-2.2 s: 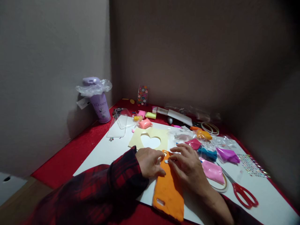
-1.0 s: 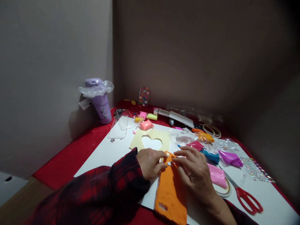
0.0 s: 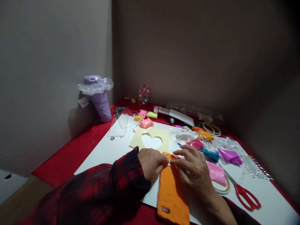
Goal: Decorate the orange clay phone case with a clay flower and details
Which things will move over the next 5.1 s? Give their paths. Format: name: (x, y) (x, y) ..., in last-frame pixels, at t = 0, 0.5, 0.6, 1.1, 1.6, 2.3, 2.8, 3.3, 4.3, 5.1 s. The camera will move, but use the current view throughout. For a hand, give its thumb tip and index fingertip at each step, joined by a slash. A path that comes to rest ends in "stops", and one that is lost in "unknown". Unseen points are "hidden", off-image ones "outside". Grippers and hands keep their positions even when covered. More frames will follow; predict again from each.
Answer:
blue sculpting tool: (180, 145) (180, 145) (180, 145) (180, 145) (180, 145) (180, 145) (180, 145) (191, 154) (195, 176) (209, 190)
left hand: (164, 165)/(166, 168) (165, 166)/(168, 165) (166, 166)/(167, 166) (165, 165)/(166, 168) (163, 164)/(166, 166) (163, 160)/(165, 159) (164, 156)/(163, 161) (166, 159)/(163, 165) (175, 170)/(173, 172) (179, 178)/(176, 173)
right hand: (179, 162)/(171, 162) (179, 162)/(171, 161) (178, 162)/(170, 162) (178, 163)/(170, 162) (178, 162)/(170, 162) (207, 156)/(206, 150) (233, 165)/(231, 162) (199, 154)/(199, 159) (197, 176)/(191, 171) (199, 189)/(200, 187)

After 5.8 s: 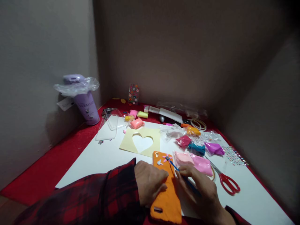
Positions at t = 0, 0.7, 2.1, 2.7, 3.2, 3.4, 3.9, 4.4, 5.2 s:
orange clay phone case: (169, 189) (169, 188) (168, 189) (168, 189) (168, 189) (168, 189) (169, 182) (166, 177) (168, 185)
blue sculpting tool: (185, 178) (184, 178) (182, 182) (182, 182) (181, 181) (186, 181) (192, 172) (190, 175) (180, 176)
left hand: (165, 187)/(160, 183) (165, 187)/(159, 183) (165, 188)/(159, 183) (166, 188)/(159, 183) (166, 188)/(159, 184) (165, 188)/(160, 184) (180, 218)/(175, 194) (175, 200)/(167, 192) (167, 191)/(160, 184)
right hand: (182, 177)/(181, 176) (182, 177)/(180, 176) (181, 182)/(178, 183) (181, 182)/(178, 182) (180, 181)/(177, 182) (184, 178)/(182, 178) (186, 171)/(184, 167) (184, 175)/(183, 173) (180, 177)/(177, 177)

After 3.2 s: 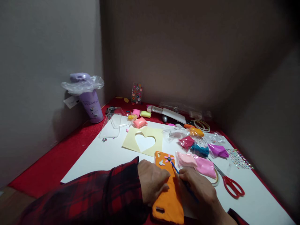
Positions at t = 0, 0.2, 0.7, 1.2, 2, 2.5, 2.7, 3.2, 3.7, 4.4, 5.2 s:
orange clay phone case: (171, 189) (171, 188) (171, 182) (169, 176) (171, 185) (170, 185) (170, 185) (170, 186) (170, 186) (165, 176) (159, 169)
blue sculpting tool: (185, 181) (189, 181) (194, 172) (192, 175) (182, 176) (182, 177) (182, 178) (183, 180) (183, 180) (192, 173) (194, 170)
left hand: (168, 188)/(161, 183) (168, 187)/(162, 183) (183, 218)/(177, 194) (177, 200)/(170, 191) (170, 191)/(162, 183) (170, 192)/(163, 184) (170, 192)/(162, 184) (170, 192)/(162, 184) (170, 193)/(162, 185) (168, 220)/(166, 210) (160, 209)/(158, 188)
right hand: (183, 181)/(179, 182) (187, 179)/(185, 178) (189, 172)/(187, 167) (187, 175)/(186, 173) (182, 178)/(180, 177) (182, 178)/(179, 178) (181, 179)/(178, 180) (182, 180)/(179, 180) (182, 180)/(179, 181) (187, 173)/(186, 170) (189, 170)/(190, 171)

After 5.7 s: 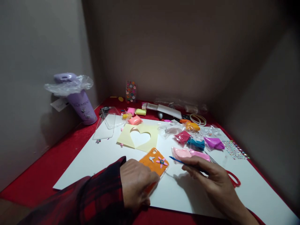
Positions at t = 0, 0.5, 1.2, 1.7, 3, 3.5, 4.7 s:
blue sculpting tool: (187, 164) (184, 170) (183, 169) (183, 169) (183, 171) (183, 170) (183, 173)
right hand: (186, 169)/(182, 161) (184, 172)/(181, 172) (183, 172)/(180, 171) (183, 172)/(180, 171) (182, 171)/(179, 174) (183, 173)/(180, 173) (183, 175)/(180, 177)

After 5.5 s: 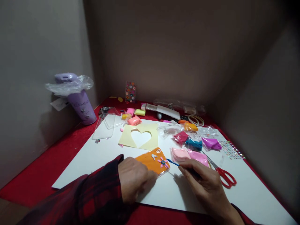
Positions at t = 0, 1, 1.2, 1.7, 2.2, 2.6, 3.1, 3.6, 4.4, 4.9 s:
orange clay phone case: (150, 164) (146, 152) (144, 150) (146, 152) (147, 157) stops
blue sculpting tool: (185, 168) (182, 169) (182, 169) (182, 169) (180, 175) stops
left hand: (140, 187)/(147, 186) (145, 168)/(146, 169) (144, 166)/(146, 167) (143, 165)/(143, 169) (138, 171)/(144, 172) stops
right hand: (184, 170)/(180, 167) (181, 173)/(178, 170) (181, 173)/(178, 170) (181, 172)/(178, 169) (179, 178)/(178, 180) (179, 178)/(178, 180) (180, 178)/(178, 181) (179, 175)/(178, 177) (180, 177)/(177, 179) (179, 174)/(177, 176)

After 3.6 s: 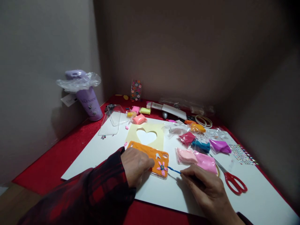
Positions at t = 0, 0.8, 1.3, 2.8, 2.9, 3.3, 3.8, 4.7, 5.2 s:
orange clay phone case: (151, 155) (150, 155) (150, 155) (156, 158) (156, 158) (156, 158) (157, 159) (156, 160) (158, 160)
blue sculpting tool: (186, 176) (184, 176) (185, 175) (185, 174) (186, 174) (186, 174) (183, 179) (189, 175) (176, 195)
left hand: (141, 170)/(148, 171) (142, 170)/(148, 170) (142, 170)/(148, 171) (144, 164)/(151, 166) (144, 164)/(152, 165) (146, 154)/(141, 153) (149, 160)/(144, 152) (151, 167)/(143, 153) (153, 166)/(146, 153)
right hand: (184, 176)/(183, 178) (185, 178)/(182, 180) (184, 175)/(182, 177) (185, 178)/(182, 176) (185, 177)/(183, 175) (186, 176)/(184, 174) (184, 182)/(184, 185) (189, 180)/(186, 177) (182, 198)/(174, 197)

